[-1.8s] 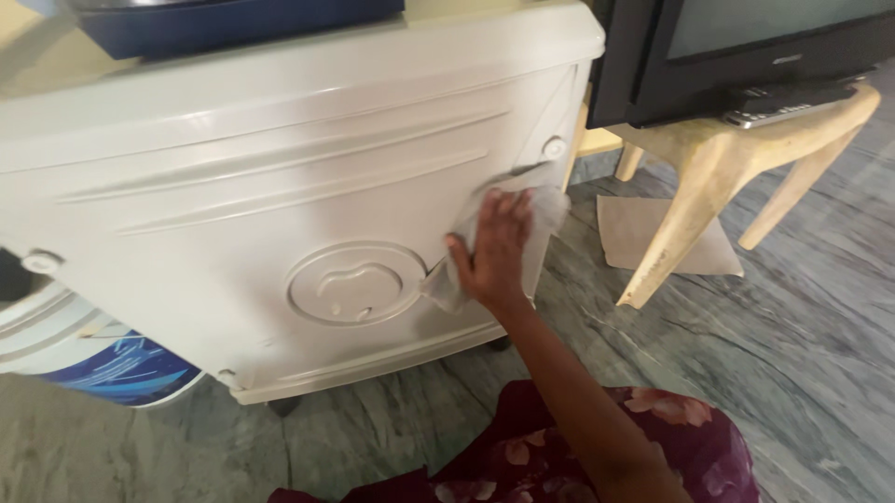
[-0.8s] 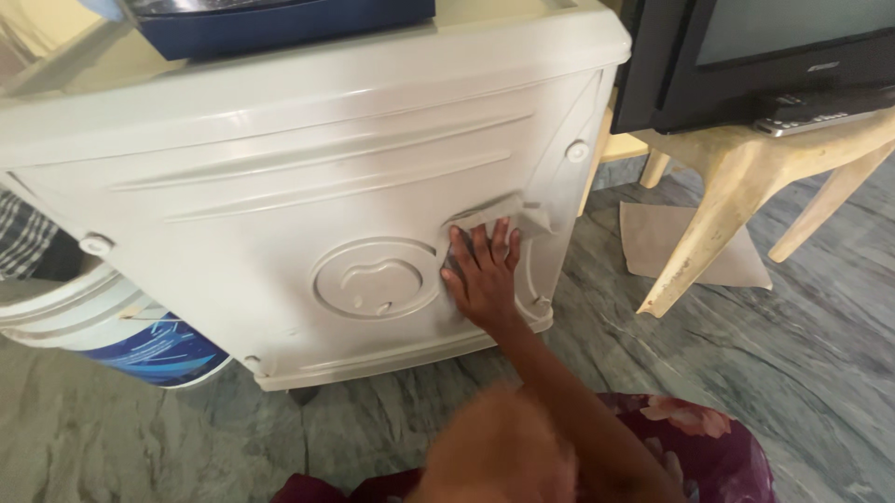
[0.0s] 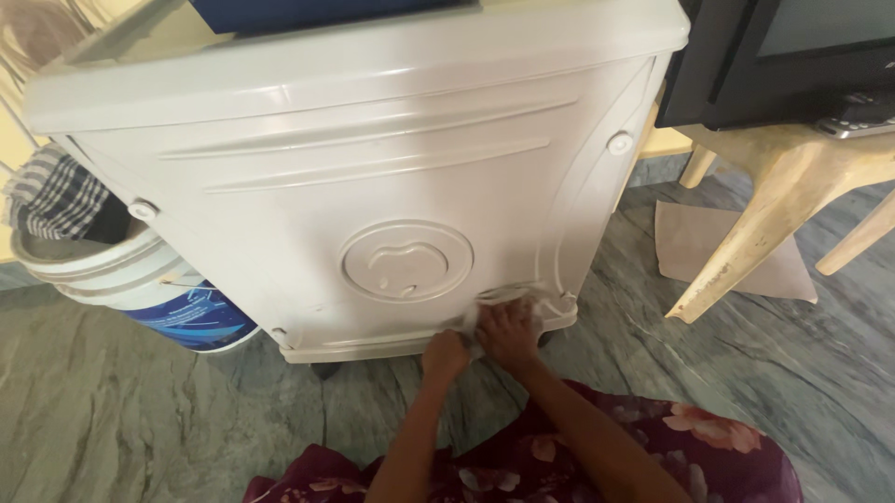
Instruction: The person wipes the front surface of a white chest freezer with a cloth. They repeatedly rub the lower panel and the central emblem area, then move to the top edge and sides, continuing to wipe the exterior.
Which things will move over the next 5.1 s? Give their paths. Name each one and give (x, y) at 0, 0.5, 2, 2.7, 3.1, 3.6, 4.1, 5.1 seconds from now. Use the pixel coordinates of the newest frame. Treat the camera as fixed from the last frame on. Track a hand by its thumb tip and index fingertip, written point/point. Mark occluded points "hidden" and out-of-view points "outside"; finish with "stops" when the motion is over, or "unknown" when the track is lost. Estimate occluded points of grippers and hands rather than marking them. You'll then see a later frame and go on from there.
thin white wiping cloth: (503, 310) (529, 277) (434, 304) (450, 236) (303, 229) (437, 176) (571, 79) (349, 298)
left hand: (466, 345)/(465, 345) (483, 305)/(487, 303) (382, 309)/(381, 305) (429, 286)/(418, 270) (313, 277)/(312, 271) (404, 237)/(364, 203) (520, 133)/(488, 44) (290, 300)/(289, 256)
right hand: (479, 329)/(482, 303) (497, 287)/(509, 266) (454, 318)/(447, 300) (426, 255)/(425, 232) (314, 254)/(288, 238) (452, 180)/(471, 163) (665, 75)/(685, 42) (413, 242)/(399, 260)

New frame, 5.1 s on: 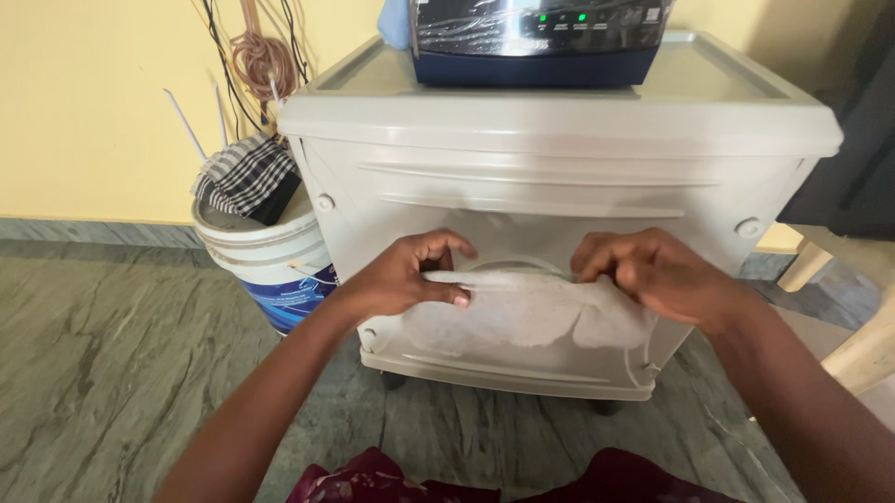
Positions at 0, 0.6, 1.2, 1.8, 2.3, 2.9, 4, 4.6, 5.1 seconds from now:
thin white wiping cloth: (523, 310) (702, 244) (647, 250) (757, 215) (751, 178) (544, 157) (722, 157) (535, 149) (378, 135)
left hand: (464, 302)/(468, 266) (652, 193)/(632, 178) (713, 175)/(702, 161) (714, 115)/(687, 104) (741, 132)/(689, 75) (499, 116)/(513, 88) (699, 173)/(677, 74) (527, 150)/(525, 89) (336, 159)/(302, 84)
right hand: (610, 276)/(582, 289) (811, 197)/(801, 178) (699, 232)/(703, 213) (835, 161)/(845, 143) (781, 108)/(808, 87) (543, 160)/(595, 82) (745, 161)/(798, 85) (564, 159)/(588, 80) (365, 177)/(335, 119)

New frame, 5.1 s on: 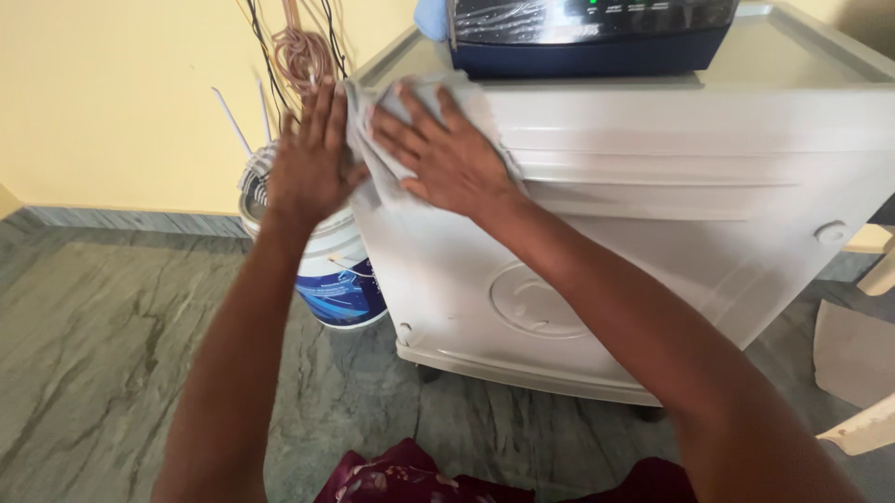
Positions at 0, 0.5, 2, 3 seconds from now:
thin white wiping cloth: (417, 142) (608, 162) (467, 183) (675, 198)
left hand: (374, 167)/(339, 92) (576, 221)/(580, 154) (474, 229)/(438, 177) (600, 253)/(641, 189)
right hand: (404, 187)/(373, 128) (639, 218)/(601, 188) (489, 216)/(464, 181) (654, 243)/(658, 202)

